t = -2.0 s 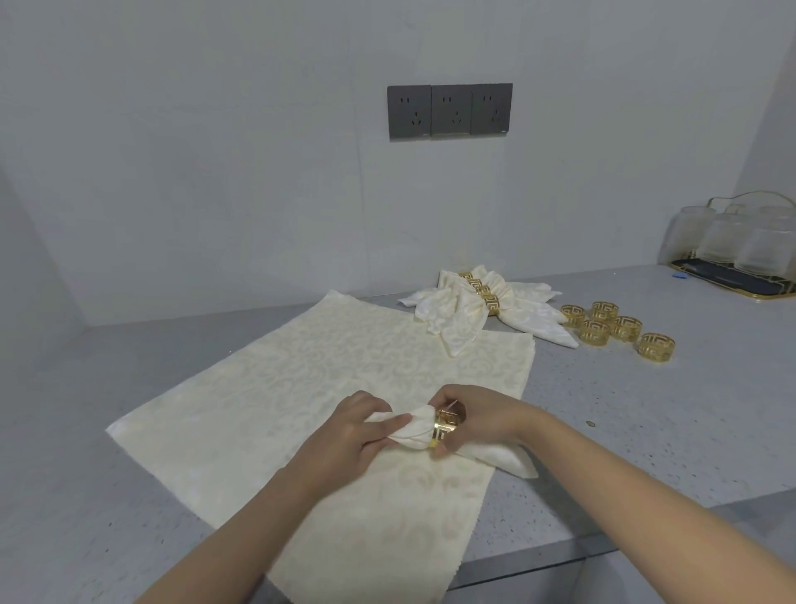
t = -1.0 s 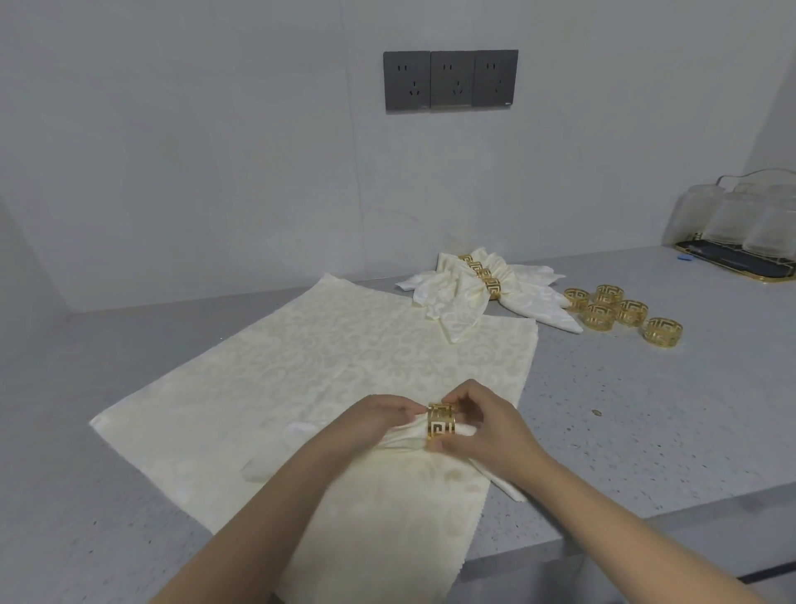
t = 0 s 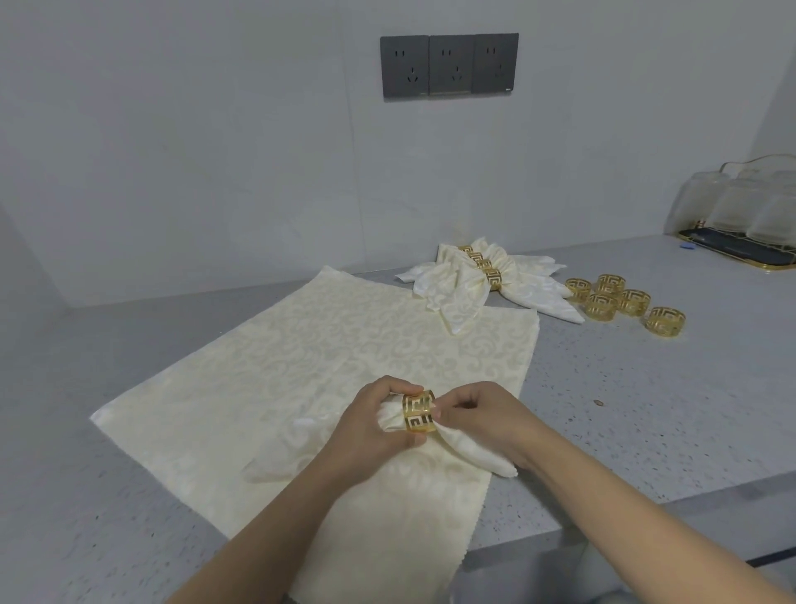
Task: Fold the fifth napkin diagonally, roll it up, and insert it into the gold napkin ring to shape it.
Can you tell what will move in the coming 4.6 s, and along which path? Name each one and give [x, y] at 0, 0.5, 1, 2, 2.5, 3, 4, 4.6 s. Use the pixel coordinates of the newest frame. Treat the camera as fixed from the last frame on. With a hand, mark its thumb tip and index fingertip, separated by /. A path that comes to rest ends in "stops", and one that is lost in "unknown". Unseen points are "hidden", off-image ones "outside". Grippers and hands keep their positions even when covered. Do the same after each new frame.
cream cloth napkin: [393, 415] [411, 412] [404, 409] [410, 408] [413, 414] [386, 376] [489, 290] [483, 298]
gold napkin ring: [419, 412] [382, 414] [377, 413] [387, 415] [391, 419] [412, 374] [512, 284] [502, 292]
left hand: [427, 439]/[422, 390] [384, 435]/[389, 397] [370, 423]/[351, 382] [382, 401]/[382, 382] [371, 401]/[356, 383] [379, 361]/[367, 361] [473, 277]/[471, 289] [470, 278]/[462, 280]
right hand: [430, 409]/[428, 413] [444, 402]/[442, 408] [417, 395]/[412, 364] [427, 385]/[433, 407] [420, 375]/[418, 383] [454, 341]/[451, 351] [544, 262]/[553, 278] [531, 276]/[525, 276]

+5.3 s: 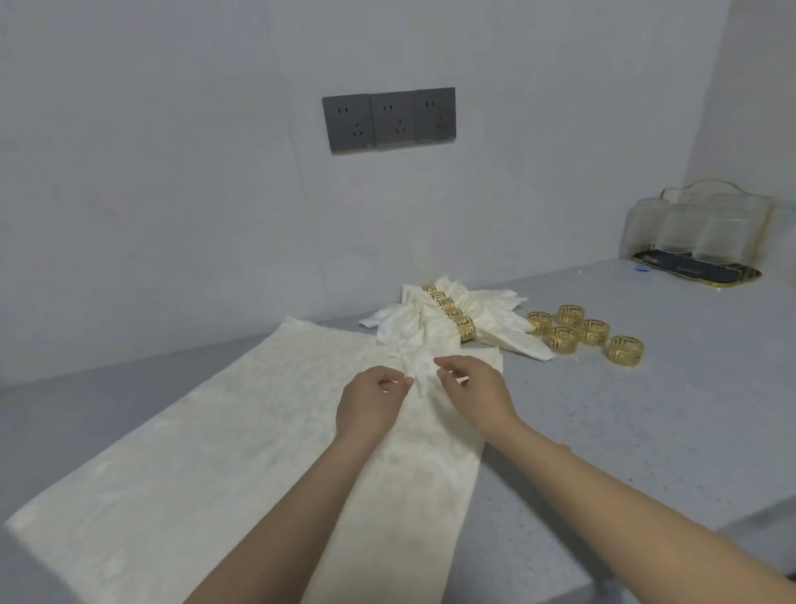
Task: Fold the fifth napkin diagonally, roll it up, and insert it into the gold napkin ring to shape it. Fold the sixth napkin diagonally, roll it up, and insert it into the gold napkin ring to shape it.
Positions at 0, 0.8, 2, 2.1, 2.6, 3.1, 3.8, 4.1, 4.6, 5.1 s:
cream cloth napkin: [292, 436] [324, 451] [322, 485] [320, 498] [329, 509] [332, 499] [325, 496] [326, 501] stops
left hand: [407, 375]/[406, 378] [304, 595]/[300, 556] [254, 456]/[250, 452] [265, 470]/[273, 474] [258, 418]/[228, 436] [265, 390]/[259, 379] [258, 379]/[256, 371] [257, 378]/[256, 371] [256, 387]/[259, 393] [273, 402]/[268, 381]
right hand: [440, 368]/[433, 357] [354, 601]/[348, 564] [290, 455]/[292, 440] [281, 502]/[281, 481] [279, 381]/[302, 409] [299, 374]/[301, 375] [288, 364]/[297, 373] [293, 363]/[286, 362] [292, 379]/[291, 387] [278, 395]/[286, 375]

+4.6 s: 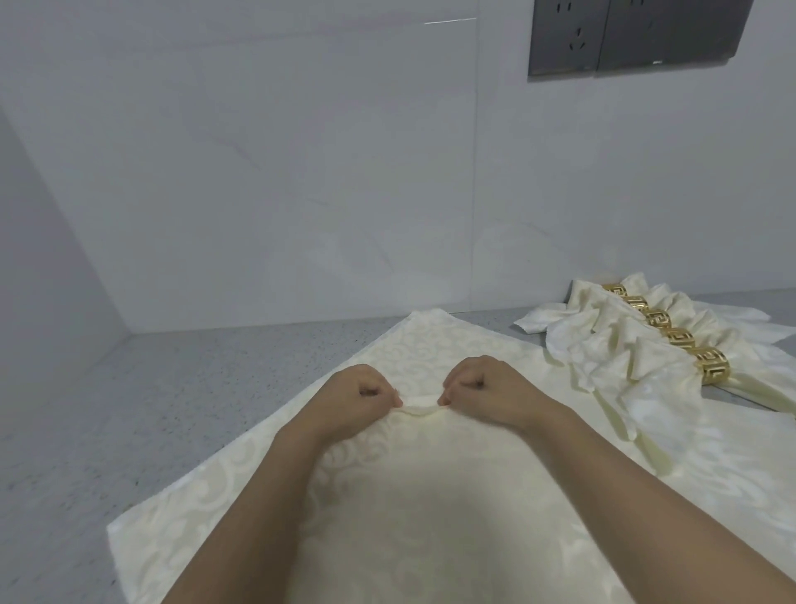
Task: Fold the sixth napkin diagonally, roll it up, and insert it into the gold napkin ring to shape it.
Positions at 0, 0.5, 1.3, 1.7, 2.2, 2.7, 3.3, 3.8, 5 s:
cream cloth napkin: [429, 523] [431, 521] [427, 542] [435, 553] [434, 547] [437, 556] [449, 584] [449, 567] outside
left hand: [396, 397]/[401, 408] [415, 420]/[408, 388] [395, 433]/[416, 434] [416, 428]/[400, 453] [420, 443]/[406, 415] [418, 463]/[404, 462] [418, 496]/[384, 527] [427, 498]/[405, 452] [429, 571]/[412, 574]
right hand: [443, 395]/[442, 407] [422, 413]/[429, 384] [441, 432]/[440, 426] [444, 429]/[467, 444] [444, 433]/[449, 401] [454, 455]/[469, 446] [470, 479]/[512, 500] [463, 480]/[465, 437] [485, 542]/[510, 544]

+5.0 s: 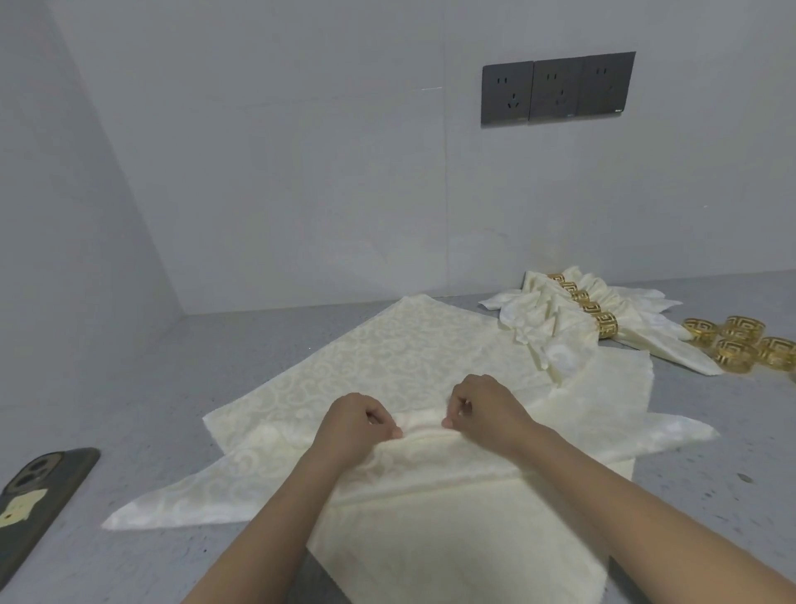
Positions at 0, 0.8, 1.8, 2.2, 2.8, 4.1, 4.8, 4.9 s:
cream cloth napkin: [423, 455] [425, 449] [424, 432] [427, 439] [419, 445] [401, 447] [405, 467] [406, 464]
left hand: [405, 431]/[394, 433] [402, 430]/[396, 432] [393, 422]/[391, 420] [393, 433]/[399, 430] [396, 454]/[409, 421] [385, 444]/[361, 445] [404, 473]/[391, 452] [397, 453]/[394, 444]
right hand: [440, 419]/[454, 417] [448, 415]/[452, 411] [455, 407]/[456, 408] [458, 427]/[452, 418] [433, 433]/[427, 426] [383, 446]/[378, 430] [406, 475]/[431, 480] [415, 465]/[437, 471]

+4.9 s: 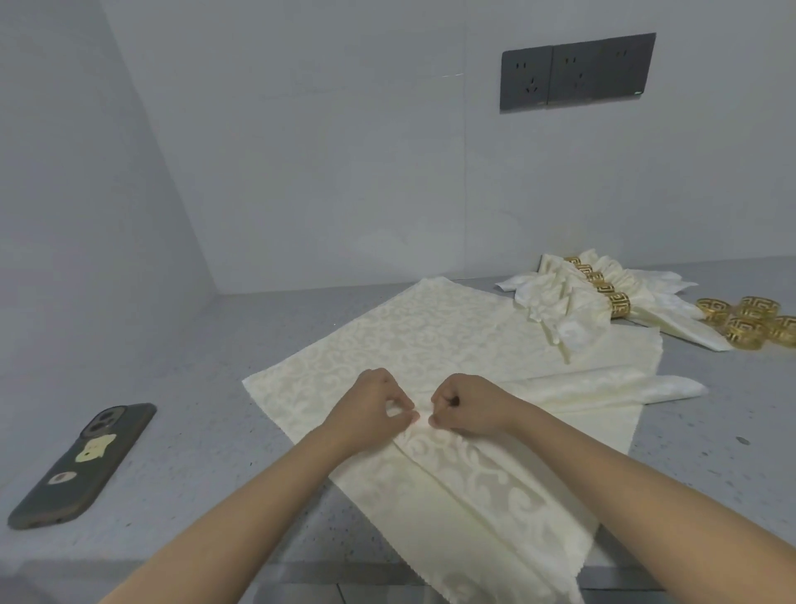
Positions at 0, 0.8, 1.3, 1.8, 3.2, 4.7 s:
cream cloth napkin: [424, 420] [437, 416] [447, 415] [454, 416] [442, 417] [451, 401]
left hand: [416, 410]/[414, 403] [423, 414]/[428, 385] [425, 414]/[429, 386] [426, 411]/[427, 393] [425, 409]/[448, 391] [447, 403]/[452, 387]
right hand: [432, 421]/[453, 426] [445, 406]/[442, 397] [492, 398]/[517, 387] [463, 387]/[472, 386] [452, 389]/[446, 386] [463, 395]/[456, 395]

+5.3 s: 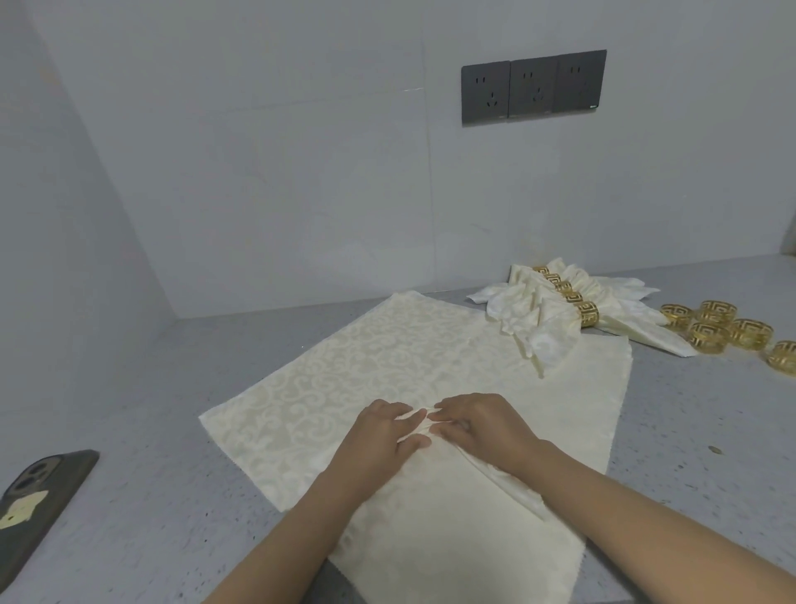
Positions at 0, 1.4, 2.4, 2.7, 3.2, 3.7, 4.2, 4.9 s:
cream cloth napkin: [424, 428] [581, 360] [633, 352] [584, 346] [517, 351] [506, 365] [512, 393] [524, 402]
gold napkin ring: [784, 356] [784, 356] [774, 354] [734, 363] [656, 415] [635, 413] [623, 423] [630, 437]
left hand: [432, 435]/[425, 410] [564, 366]/[558, 356] [618, 353]/[605, 343] [569, 351]/[556, 342] [488, 363]/[483, 348] [478, 380]/[475, 360] [490, 401]/[489, 382] [505, 405]/[506, 386]
right hand: [431, 427]/[427, 417] [684, 366]/[687, 347] [755, 357]/[767, 331] [731, 365]/[736, 335] [641, 421]/[652, 397] [620, 431]/[628, 397] [606, 434]/[604, 379] [615, 456]/[612, 423]

